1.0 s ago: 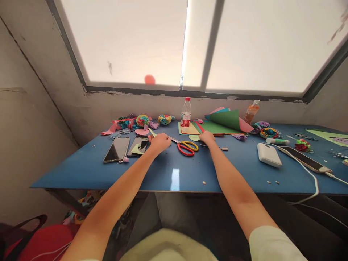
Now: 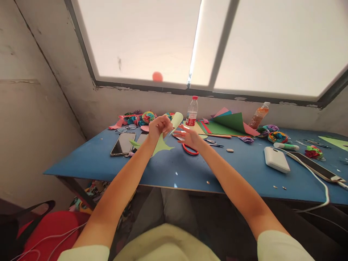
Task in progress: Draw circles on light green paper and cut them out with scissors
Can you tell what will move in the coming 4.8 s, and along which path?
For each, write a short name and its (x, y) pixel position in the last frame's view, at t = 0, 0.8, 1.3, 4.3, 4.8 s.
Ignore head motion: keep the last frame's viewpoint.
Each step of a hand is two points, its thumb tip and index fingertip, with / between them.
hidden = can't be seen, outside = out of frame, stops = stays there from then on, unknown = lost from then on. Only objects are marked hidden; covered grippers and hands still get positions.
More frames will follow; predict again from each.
light green paper sheet: (166, 135) (179, 125) (174, 113) (162, 111) (156, 109)
red and yellow scissors: (188, 148) (188, 148) (189, 144) (176, 131) (174, 135)
left hand: (165, 114)/(167, 126) (180, 126)/(176, 132) (171, 117)/(173, 122) (170, 118)/(168, 122) (164, 116)/(163, 124)
right hand: (181, 127)/(174, 128) (189, 122)/(187, 128) (185, 147)/(190, 145) (179, 128)/(171, 139) (175, 131)/(171, 141)

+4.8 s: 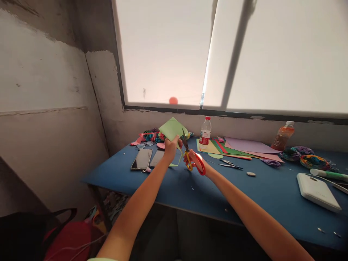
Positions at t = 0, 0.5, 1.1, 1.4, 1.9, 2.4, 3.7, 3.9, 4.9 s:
light green paper sheet: (173, 130) (176, 130) (180, 130) (180, 131) (172, 129) (169, 130) (169, 127) (169, 127) (174, 127)
right hand: (190, 150)/(186, 160) (194, 148)/(186, 160) (194, 147)/(189, 159) (194, 147)/(189, 159) (193, 147)/(186, 159) (186, 151)/(189, 162) (194, 144)/(190, 158) stops

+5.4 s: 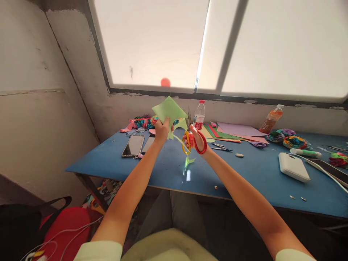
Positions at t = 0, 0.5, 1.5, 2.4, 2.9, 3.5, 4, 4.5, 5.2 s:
light green paper sheet: (169, 112) (170, 113) (174, 114) (174, 118) (174, 114) (174, 119) stops
red and yellow scissors: (192, 136) (184, 138) (187, 139) (187, 140) (185, 140) (187, 137) (188, 137) (189, 137) (187, 138)
right hand: (190, 123)/(184, 139) (184, 132)/(176, 140) (191, 129)/(179, 141) (192, 129)/(181, 143) (188, 131)/(180, 144) (192, 126)/(177, 142) (193, 126)/(180, 142) (195, 126)/(181, 141) (193, 130)/(180, 144)

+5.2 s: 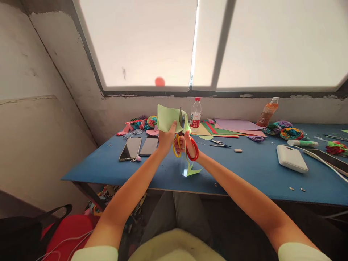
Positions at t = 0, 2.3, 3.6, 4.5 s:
light green paper sheet: (170, 118) (176, 124) (173, 121) (168, 117)
red and yellow scissors: (183, 138) (203, 130) (197, 134) (189, 136)
right hand: (189, 129)/(177, 144) (190, 127)/(195, 128) (185, 131)/(188, 132) (181, 130)/(182, 134)

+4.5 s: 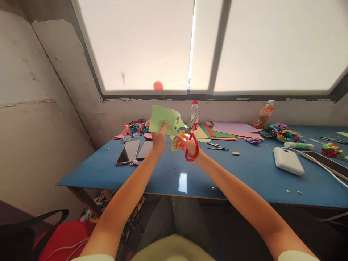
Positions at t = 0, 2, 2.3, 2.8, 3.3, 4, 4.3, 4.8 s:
left hand: (166, 121)/(162, 118) (174, 123)/(173, 126) (176, 124)/(174, 128) (178, 127)/(175, 131) unknown
right hand: (179, 134)/(179, 138) (187, 129)/(174, 143) (188, 129)/(174, 144) (188, 130)/(174, 145) (187, 132)/(174, 144) (190, 131)/(178, 145) stops

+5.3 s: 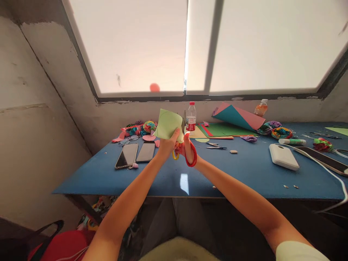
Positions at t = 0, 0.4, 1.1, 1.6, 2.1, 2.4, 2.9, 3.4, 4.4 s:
light green paper sheet: (170, 125) (170, 125) (168, 123) (168, 123) (165, 122) (163, 117) (171, 119) stops
left hand: (182, 129)/(174, 141) (182, 129)/(175, 142) (177, 127)/(173, 125) (176, 127)/(173, 126) (174, 126)/(172, 128) (165, 125)/(166, 133) (176, 128)/(175, 131) (177, 128)/(176, 131) (178, 129)/(175, 138)
right hand: (189, 132)/(176, 147) (191, 133)/(177, 148) (188, 133)/(177, 147) (186, 132)/(177, 147) (181, 133)/(178, 146) (179, 134)/(173, 148) (186, 130)/(172, 143) (189, 127)/(172, 144) (189, 128)/(175, 145)

